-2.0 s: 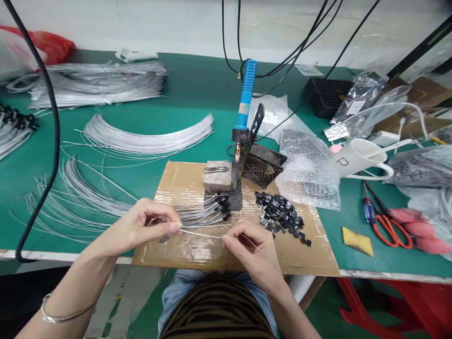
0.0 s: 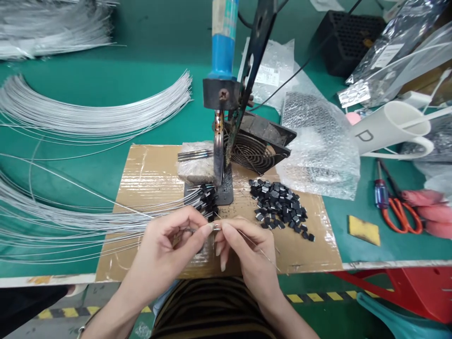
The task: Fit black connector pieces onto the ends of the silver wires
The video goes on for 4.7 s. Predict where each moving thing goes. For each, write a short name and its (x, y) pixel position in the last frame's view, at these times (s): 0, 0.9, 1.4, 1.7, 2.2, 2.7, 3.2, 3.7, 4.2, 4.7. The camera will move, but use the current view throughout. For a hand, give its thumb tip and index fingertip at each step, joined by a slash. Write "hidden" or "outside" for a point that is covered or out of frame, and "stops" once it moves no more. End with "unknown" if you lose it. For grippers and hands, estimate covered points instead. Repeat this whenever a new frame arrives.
right hand: (223, 227)/(212, 227) (223, 229)/(218, 233) (224, 227)/(217, 232) (224, 226)/(218, 228) (228, 221)/(218, 220) (221, 225)/(216, 224) (222, 226)/(217, 227) (224, 228)/(220, 234) (225, 228)/(219, 231) (223, 224)/(219, 225)

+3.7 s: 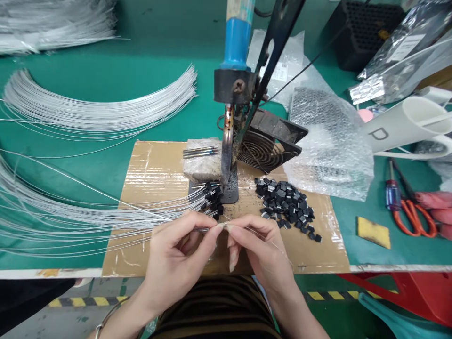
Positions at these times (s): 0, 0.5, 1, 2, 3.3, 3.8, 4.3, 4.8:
pair of silver wires: (107, 196) (107, 196) (108, 201) (116, 200) (118, 196) (117, 195) (118, 190) (120, 181)
small black connector: hidden hidden hidden (268, 212) (224, 220) (226, 217) (226, 206) (225, 193)
thin solder wire: (261, 236) (264, 238) (261, 243) (303, 244) (266, 237) (264, 238) (254, 226) (255, 226)
left hand: (216, 229)/(216, 237) (215, 227)/(216, 234) (216, 225)/(217, 229) (212, 222)/(214, 227) (219, 221)/(220, 227) (220, 221)/(220, 228) (218, 208)/(217, 214) (217, 196)/(217, 201)
right hand: (230, 227)/(226, 233) (231, 227)/(225, 230) (229, 223)/(225, 224) (271, 216)/(274, 216) (229, 217)/(225, 215) (235, 215)/(226, 211) (254, 214)/(249, 227) (238, 207)/(244, 216)

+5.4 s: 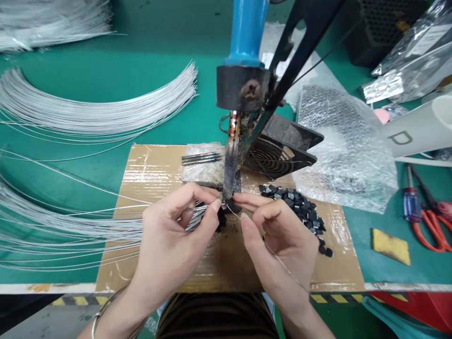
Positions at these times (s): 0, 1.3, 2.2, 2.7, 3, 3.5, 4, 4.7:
pair of silver wires: (107, 191) (104, 192) (100, 191) (97, 191) stops
thin solder wire: (266, 245) (264, 248) (262, 249) (262, 249) (262, 250) (262, 250) stops
left hand: (218, 204)/(220, 210) (216, 203)/(218, 208) (216, 206)/(218, 210) (223, 202)/(219, 204) (230, 196)/(222, 193) (216, 207)/(219, 212) stops
right hand: (242, 219)/(250, 233) (240, 219)/(247, 233) (238, 222)/(244, 232) (237, 220)/(242, 230) (238, 221)/(242, 231) (238, 221)/(242, 229) stops

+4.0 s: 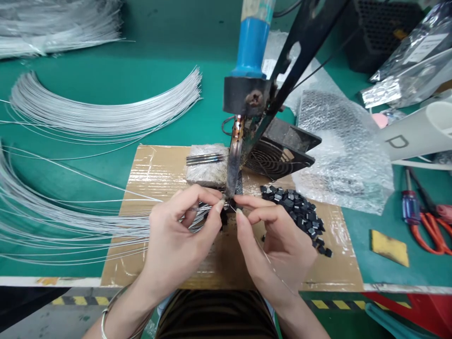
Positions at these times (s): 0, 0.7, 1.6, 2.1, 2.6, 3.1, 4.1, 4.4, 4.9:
pair of silver wires: (109, 186) (108, 186) (108, 191) (107, 191) (106, 191) (106, 191) (69, 235) hidden hidden
thin solder wire: (262, 249) (262, 249) (261, 251) (260, 251) (260, 252) (260, 252) (341, 232) (334, 229) (331, 230)
left hand: (217, 207)/(221, 211) (218, 206)/(222, 211) (217, 206)/(222, 212) (217, 207)/(222, 212) (217, 207)/(223, 213) (218, 207)/(223, 213) (178, 206)/(184, 201) (153, 139)/(149, 136) (150, 116)/(145, 118)
right hand: (240, 220)/(243, 227) (237, 220)/(242, 224) (238, 220)/(241, 224) (237, 220)/(240, 223) (237, 219)/(240, 223) (237, 218)/(239, 222) (375, 237)/(334, 217) (359, 231)/(328, 217) (347, 225)/(321, 216)

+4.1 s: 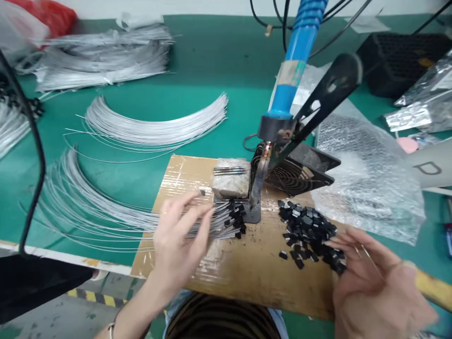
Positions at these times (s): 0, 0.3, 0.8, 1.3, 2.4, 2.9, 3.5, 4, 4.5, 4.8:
thin solder wire: (366, 254) (357, 250) (354, 251) (351, 266) (272, 273) (287, 250) (288, 264) (286, 258) (287, 258) (290, 260)
pair of silver wires: hidden hidden (167, 134) (134, 191) (153, 207) (158, 206) stops
left hand: (205, 208)/(210, 205) (185, 149)/(182, 147) (185, 131)/(181, 133) (168, 195)/(161, 202) (223, 252)/(230, 239) (241, 239)/(234, 247) (240, 235)/(235, 244) stops
right hand: (405, 263)/(357, 238) (385, 254)/(351, 237) (372, 247)/(343, 235) (365, 261)/(324, 252) (248, 254)/(249, 270) (289, 241)/(255, 246) (251, 240)/(246, 237) (253, 240)/(248, 242) (254, 239)/(249, 244) (255, 236)/(249, 241)

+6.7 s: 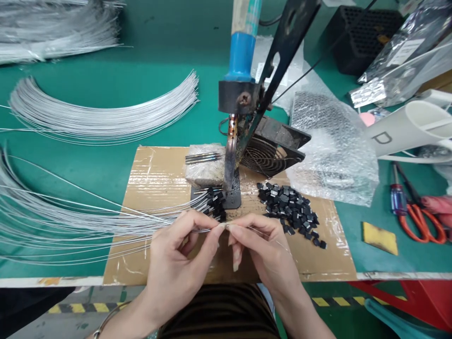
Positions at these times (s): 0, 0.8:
right hand: (232, 227)/(229, 235) (233, 225)/(230, 226)

